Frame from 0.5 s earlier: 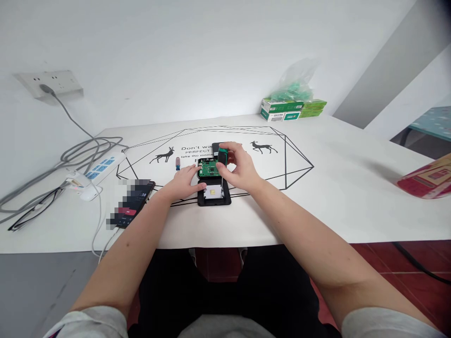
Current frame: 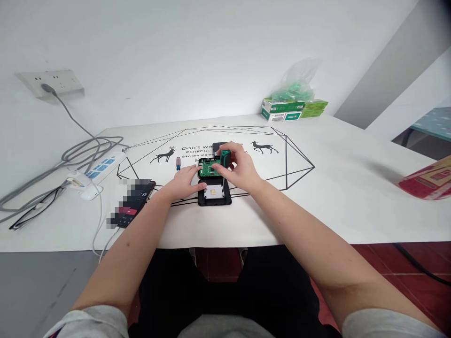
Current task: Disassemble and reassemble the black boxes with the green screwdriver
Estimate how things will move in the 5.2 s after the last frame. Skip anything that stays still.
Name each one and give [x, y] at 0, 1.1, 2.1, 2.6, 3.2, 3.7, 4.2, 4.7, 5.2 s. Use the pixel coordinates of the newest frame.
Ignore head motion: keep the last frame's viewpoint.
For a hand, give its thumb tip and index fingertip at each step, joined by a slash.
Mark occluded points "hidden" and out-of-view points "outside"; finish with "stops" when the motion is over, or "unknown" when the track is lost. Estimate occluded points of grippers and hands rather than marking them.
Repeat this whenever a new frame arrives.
left hand: [207, 185]/[203, 169] [203, 178]/[199, 167] [202, 178]/[199, 167] [203, 178]/[199, 167] [202, 178]/[199, 167] [202, 178]/[200, 167] [202, 178]/[199, 167] [201, 178]/[199, 166] [187, 173]/[192, 164]
right hand: [213, 167]/[217, 149] [216, 163]/[221, 151] [223, 155]/[229, 153] [216, 162]/[219, 151] [223, 154]/[226, 150] [224, 157]/[219, 153] [224, 156]/[227, 152] [225, 156]/[221, 153] [223, 154]/[224, 150]

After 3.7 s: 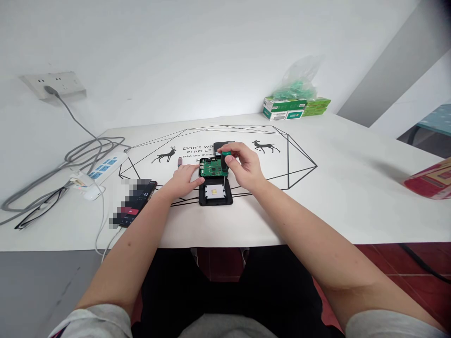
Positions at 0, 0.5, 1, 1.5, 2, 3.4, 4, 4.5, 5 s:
green and black screwdriver: [226, 161] [227, 159] [226, 161] [228, 159] [226, 157] [249, 162] stops
black box lid with label: [216, 192] [216, 192] [216, 192] [216, 192] [216, 192] [190, 158] [208, 165] [216, 176] [217, 177]
black box base with green circuit board: [214, 168] [214, 168] [214, 168] [214, 168] [214, 168] [214, 174] [216, 183] [218, 188] [218, 189]
left hand: [204, 178]/[201, 166] [203, 178]/[201, 167] [202, 178]/[200, 166] [188, 173]/[193, 164] [187, 172]/[191, 169] [188, 154]/[191, 157] [211, 175]/[208, 163] [209, 191]/[204, 161] [209, 191]/[208, 170]
right hand: [225, 157]/[221, 152] [225, 155]/[228, 151] [226, 156]/[222, 153] [224, 153]/[225, 150] [219, 155]/[223, 150] [225, 187]/[227, 187] [214, 184]/[207, 158] [224, 192]/[213, 169] [221, 196]/[213, 170]

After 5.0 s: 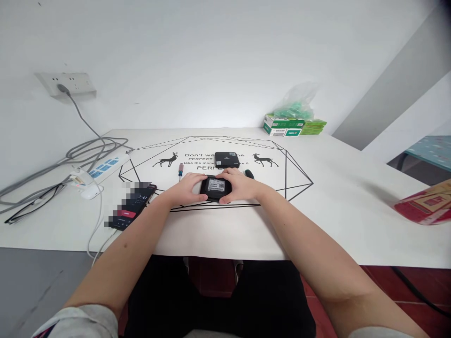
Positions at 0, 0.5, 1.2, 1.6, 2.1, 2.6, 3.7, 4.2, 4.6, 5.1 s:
left hand: [208, 199]/[208, 178] [206, 195]/[208, 177] [206, 195]/[207, 183] [209, 196]/[211, 182] [208, 195]/[213, 182] [188, 170]/[191, 171] [205, 176]/[206, 182] [192, 171]/[193, 176] [193, 175]/[191, 180] [210, 188]/[207, 191]
right hand: [219, 205]/[213, 179] [217, 198]/[214, 179] [218, 196]/[213, 178] [220, 198]/[214, 177] [219, 199]/[215, 175] [230, 174]/[230, 164] [239, 174]/[245, 173] stops

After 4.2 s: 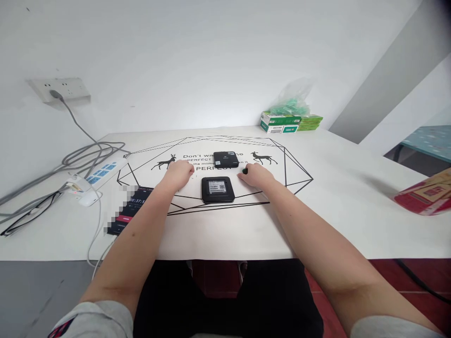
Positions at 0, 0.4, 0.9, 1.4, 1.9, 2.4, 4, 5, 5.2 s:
left hand: [191, 172]/[193, 177] [192, 176]/[191, 181] [210, 189]/[207, 192] [210, 194]/[205, 196] [194, 175]/[195, 178] [202, 171]/[204, 175] [197, 179]/[207, 181] [220, 202]/[221, 178] [223, 207]/[226, 180]
right hand: [239, 173]/[246, 173] [239, 174]/[246, 172] [239, 174]/[246, 172] [240, 173]/[246, 172] [239, 173]/[246, 172] [234, 167]/[234, 163] [227, 181]/[224, 182] [239, 170]/[239, 169] [245, 178]/[245, 169]

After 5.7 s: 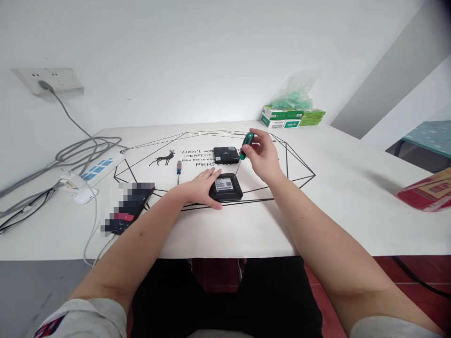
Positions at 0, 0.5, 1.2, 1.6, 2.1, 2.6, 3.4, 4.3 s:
green and black screwdriver: [245, 147] [240, 151] [237, 154] [241, 154] [238, 154] stops
left hand: [222, 210]/[221, 170] [216, 209]/[209, 169] stops
right hand: [242, 146]/[246, 131] [233, 154]/[236, 138] [242, 146]/[238, 141] [237, 148]/[242, 144] [245, 145]/[235, 141] [239, 149]/[241, 144] [234, 152]/[234, 145] [231, 157]/[234, 146]

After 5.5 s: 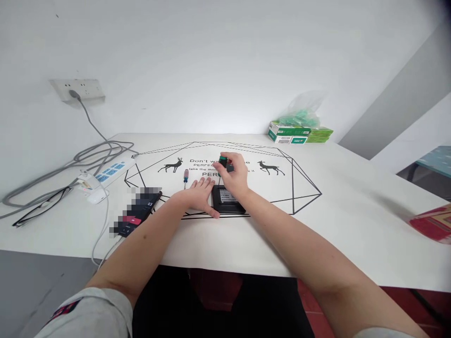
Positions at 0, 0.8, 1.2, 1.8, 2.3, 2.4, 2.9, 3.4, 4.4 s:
green and black screwdriver: [222, 166] [223, 166] [226, 168] [224, 168] [226, 168] [226, 168] [223, 167] [224, 166] [224, 176]
right hand: [216, 161]/[219, 157] [226, 161]/[227, 156] [223, 162]/[228, 160] [230, 161]/[221, 155] [221, 164]/[226, 158] [220, 165]/[226, 158] [224, 168]/[217, 155] [222, 164]/[220, 152] [214, 178]/[216, 167]

